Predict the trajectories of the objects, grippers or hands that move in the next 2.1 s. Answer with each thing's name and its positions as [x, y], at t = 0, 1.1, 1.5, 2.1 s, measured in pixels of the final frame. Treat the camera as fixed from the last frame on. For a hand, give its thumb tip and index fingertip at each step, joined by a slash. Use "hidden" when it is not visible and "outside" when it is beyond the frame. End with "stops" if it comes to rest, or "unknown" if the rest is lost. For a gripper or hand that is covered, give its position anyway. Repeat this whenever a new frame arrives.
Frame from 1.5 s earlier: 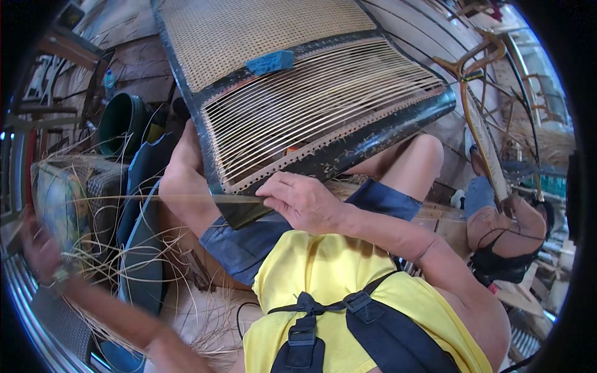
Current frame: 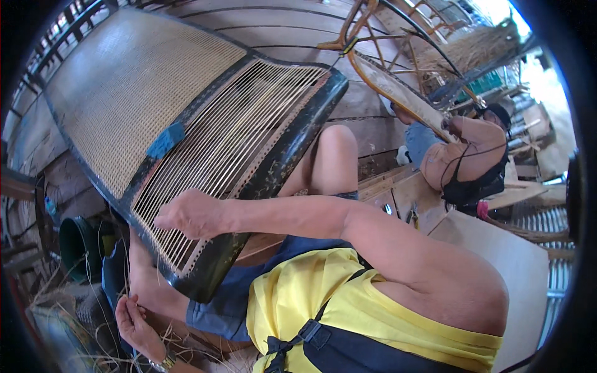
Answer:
long thin rattan cane strand: [156, 256] [175, 251] [231, 147] [194, 158]
left hand: [129, 301]/[127, 295] [161, 270]/[170, 275] [145, 276]/[141, 267] [139, 276]/[114, 257]
right hand: [175, 227]/[172, 223] [190, 256]/[188, 246] [296, 75]/[289, 77] [268, 108]/[270, 106]

